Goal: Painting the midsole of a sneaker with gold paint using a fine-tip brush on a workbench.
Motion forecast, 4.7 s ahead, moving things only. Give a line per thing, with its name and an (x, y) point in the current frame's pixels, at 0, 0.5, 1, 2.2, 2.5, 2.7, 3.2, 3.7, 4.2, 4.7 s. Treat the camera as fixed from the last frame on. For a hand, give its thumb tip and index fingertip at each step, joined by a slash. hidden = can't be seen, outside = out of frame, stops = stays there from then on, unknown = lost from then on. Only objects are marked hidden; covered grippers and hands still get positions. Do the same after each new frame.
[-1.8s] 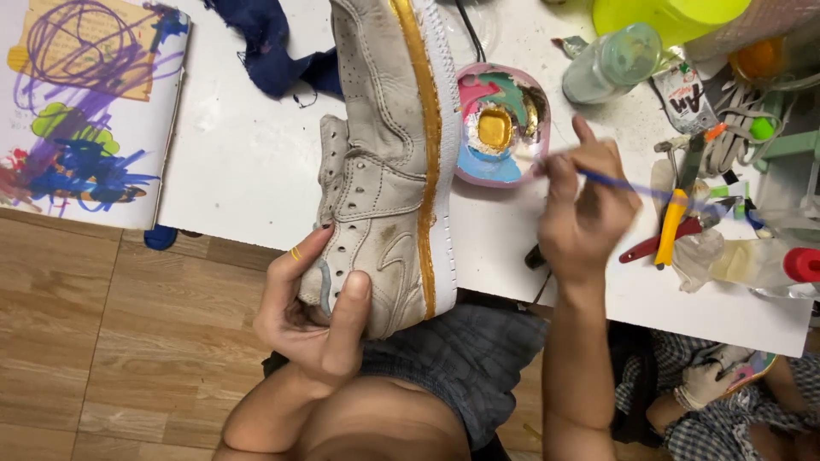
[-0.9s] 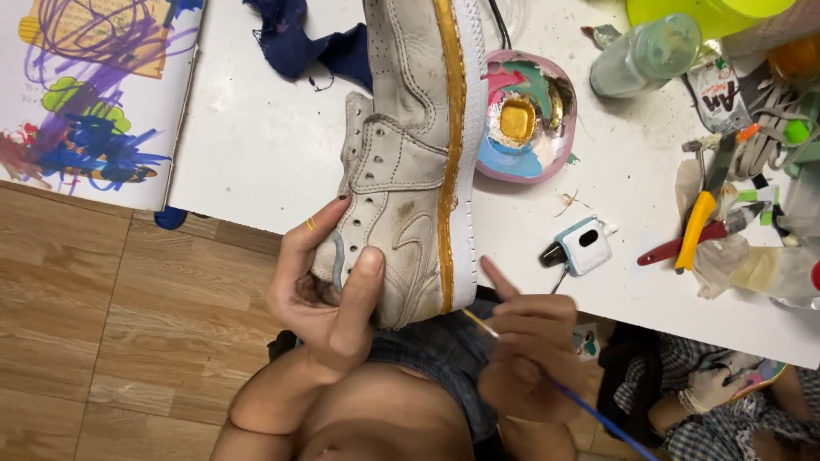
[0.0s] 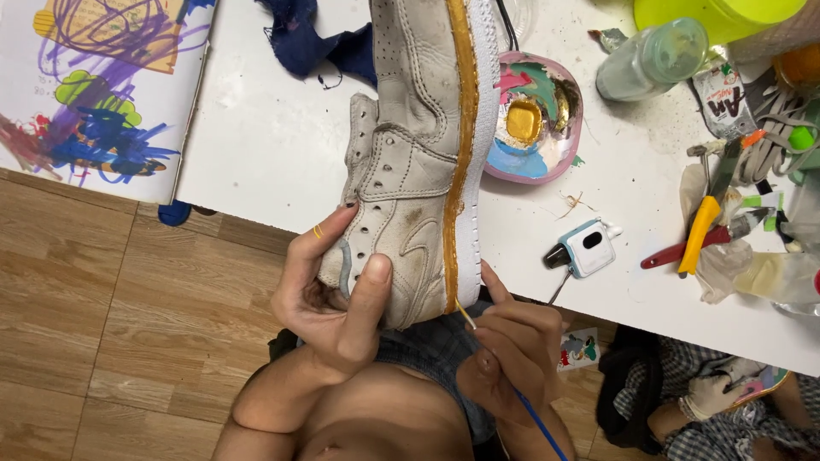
white sneaker with gold stripe: (425, 154) (429, 157) (433, 158) (439, 165) (441, 165) (427, 166) (421, 157) (432, 154) (437, 159) (440, 161)
blue fine-tip paintbrush: (518, 392) (528, 387) (525, 391) (529, 398) (566, 395) (690, 294) (605, 135) (611, 365) (540, 389) (531, 394)
left hand: (376, 262)/(344, 214) (381, 269)/(348, 219) (383, 269)/(351, 221) (390, 272)/(358, 223) (391, 272)/(359, 224) (383, 275)/(349, 224) (378, 266)/(344, 218) (383, 261)/(351, 213) (387, 267)/(354, 219) (390, 268)/(357, 219)
right hand: (489, 350)/(483, 329) (494, 336)/(480, 322) (491, 345)/(478, 335) (492, 356)/(479, 335) (535, 354)/(517, 340) (637, 233)/(663, 248) (551, 132)/(550, 133) (553, 327)/(533, 313) (492, 355)/(496, 336) (498, 362)/(490, 345)

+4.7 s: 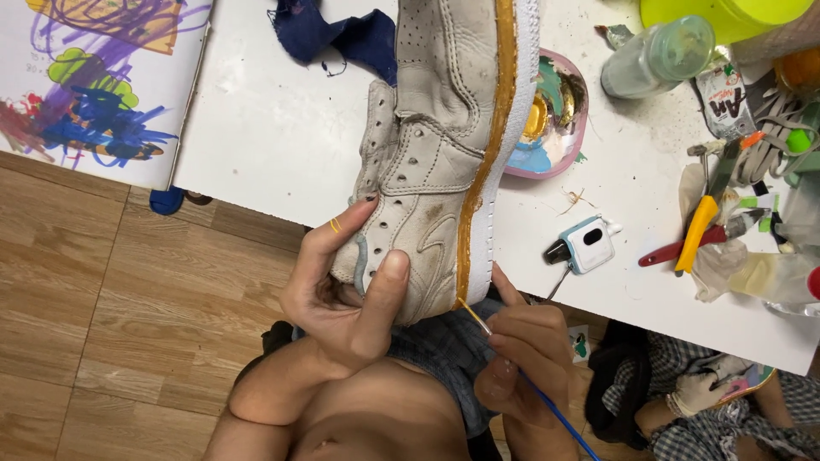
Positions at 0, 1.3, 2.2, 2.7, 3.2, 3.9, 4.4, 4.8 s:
white sneaker with gold stripe: (448, 151) (455, 156) (461, 156) (465, 156) stops
blue fine-tip paintbrush: (534, 388) (536, 391) (553, 389) (551, 392) (546, 395) (543, 405) (530, 410) (527, 413)
left hand: (395, 259)/(362, 209) (401, 261)/(369, 211) (407, 262)/(371, 212) (408, 264)/(373, 211) (405, 258)/(372, 204) (401, 251)/(373, 198) stops
right hand: (501, 355)/(493, 339) (505, 364)/(495, 345) (520, 347)/(506, 334) (518, 355)/(504, 334) (514, 362)/(504, 348) (510, 377)/(506, 355) (503, 377)/(490, 360) (497, 378)/(488, 358)

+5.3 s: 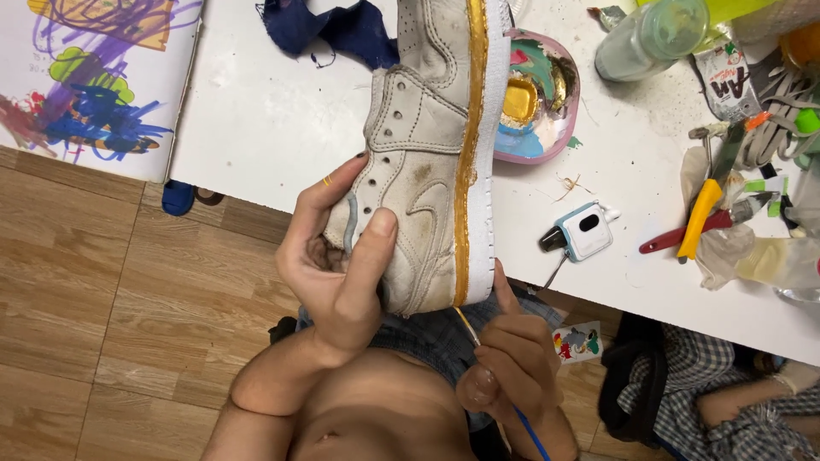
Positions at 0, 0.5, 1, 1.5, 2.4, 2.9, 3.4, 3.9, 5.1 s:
blue fine-tip paintbrush: (512, 402) (505, 413) (496, 409) (495, 407) (497, 403) (502, 397) (506, 400) (506, 402) (512, 406)
left hand: (381, 219)/(359, 164) (387, 218)/(364, 163) (390, 219)/(360, 165) (392, 222)/(360, 168) (397, 228)/(362, 176) (398, 229)/(363, 178) (400, 228)/(365, 176) (401, 227)/(369, 176) (395, 217)/(366, 160)
right hand: (487, 371)/(479, 348) (482, 375)/(484, 361) (471, 368)/(476, 353) (474, 361)/(478, 350) (470, 354)/(476, 338) (479, 346)/(484, 332) (484, 353)/(485, 338) (481, 351)/(488, 342) (491, 368)/(492, 348)

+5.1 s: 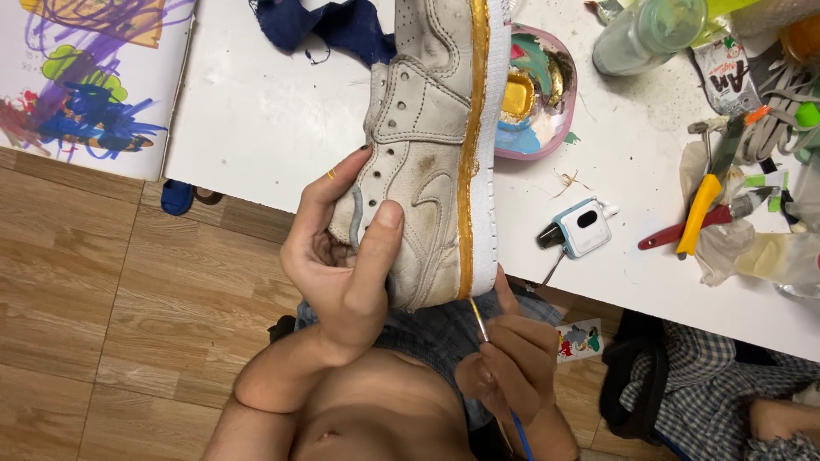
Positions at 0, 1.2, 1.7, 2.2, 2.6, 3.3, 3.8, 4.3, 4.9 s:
white sneaker with gold stripe: (438, 118) (430, 146) (200, 222) (236, 299) (275, 287) (309, 257) (353, 180) (383, 172) (411, 190)
blue fine-tip paintbrush: (509, 402) (511, 418) (516, 423) (563, 405) (568, 401) (618, 370) (586, 73) (638, 88) (579, 324)
left hand: (389, 211)/(359, 155) (366, 241)/(343, 186) (166, 255)/(161, 189) (177, 293)/(198, 243) (211, 313)/(224, 250) (242, 321)/(240, 267) (281, 275)/(261, 226) (319, 261)/(302, 212) (355, 281)/(341, 235)
right hand: (488, 365)/(488, 344) (486, 390)/(476, 365) (506, 413)/(502, 392) (546, 384)/(539, 370) (542, 368)/(535, 355) (569, 317)/(566, 313) (535, 87)/(536, 84) (592, 80)/(585, 82) (519, 258)/(520, 230)

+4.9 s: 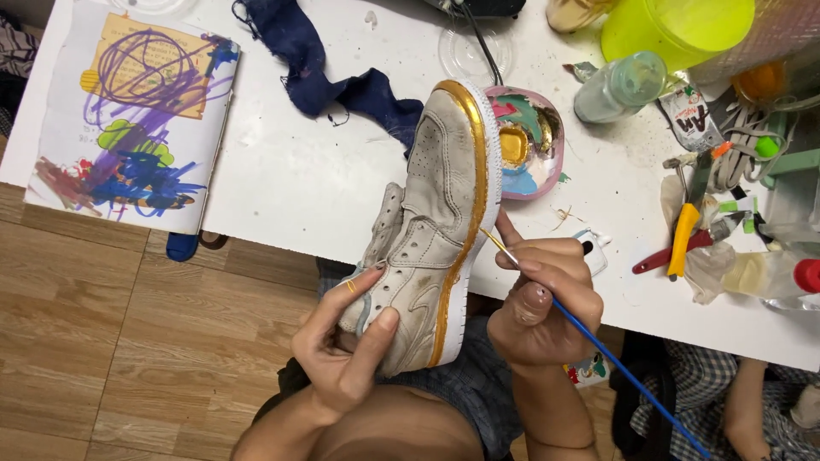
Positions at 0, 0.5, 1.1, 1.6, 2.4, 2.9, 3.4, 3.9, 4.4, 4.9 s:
blue fine-tip paintbrush: (593, 341) (573, 344) (569, 346) (563, 350) (562, 352) (554, 349) (550, 356) (546, 354) (538, 359) (532, 366)
left hand: (388, 316)/(374, 275) (391, 317)/(374, 279) (395, 324)/(376, 283) (394, 318)/(376, 282) (399, 322)/(381, 286) stops
right hand: (539, 288)/(536, 265) (527, 288)/(518, 271) (532, 293)/(530, 270) (515, 292)/(512, 269) (516, 297)/(512, 277) (521, 300)/(506, 273) (512, 302)/(508, 285) (522, 305)/(512, 291) (503, 311)/(508, 296) (500, 311)/(506, 301)

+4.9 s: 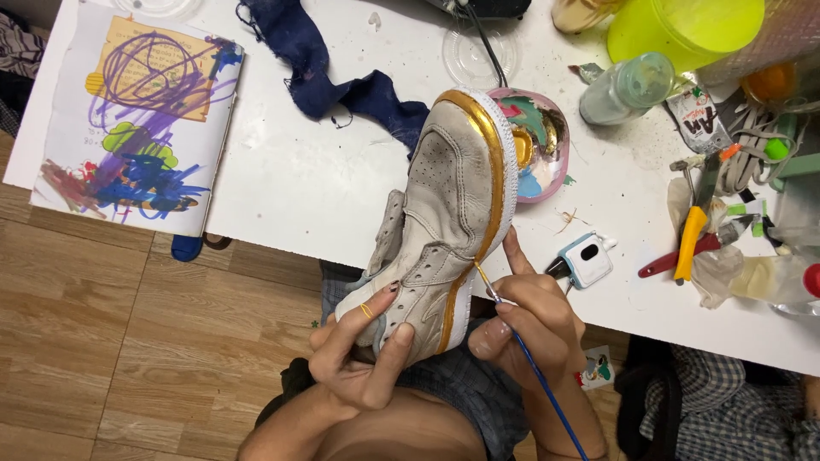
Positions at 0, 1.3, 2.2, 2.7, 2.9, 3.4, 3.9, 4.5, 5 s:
blue fine-tip paintbrush: (537, 373) (545, 373) (540, 377) (634, 227) (587, 178) (617, 160) (585, 357) (532, 358) (541, 365)
left hand: (406, 329)/(389, 294) (399, 328)/(385, 287) (387, 313)/(375, 272) (381, 310)/(368, 269) (384, 306)/(371, 268) (383, 303)/(370, 266) (391, 302)/(375, 264) stops
right hand: (504, 317)/(511, 306) (504, 322)/(514, 314) (492, 328)/(494, 317) (571, 189)/(572, 183) (542, 164)/(542, 159) (564, 155)/(561, 151) (516, 312)/(511, 302) (487, 312)/(492, 299) (487, 318)/(486, 312)

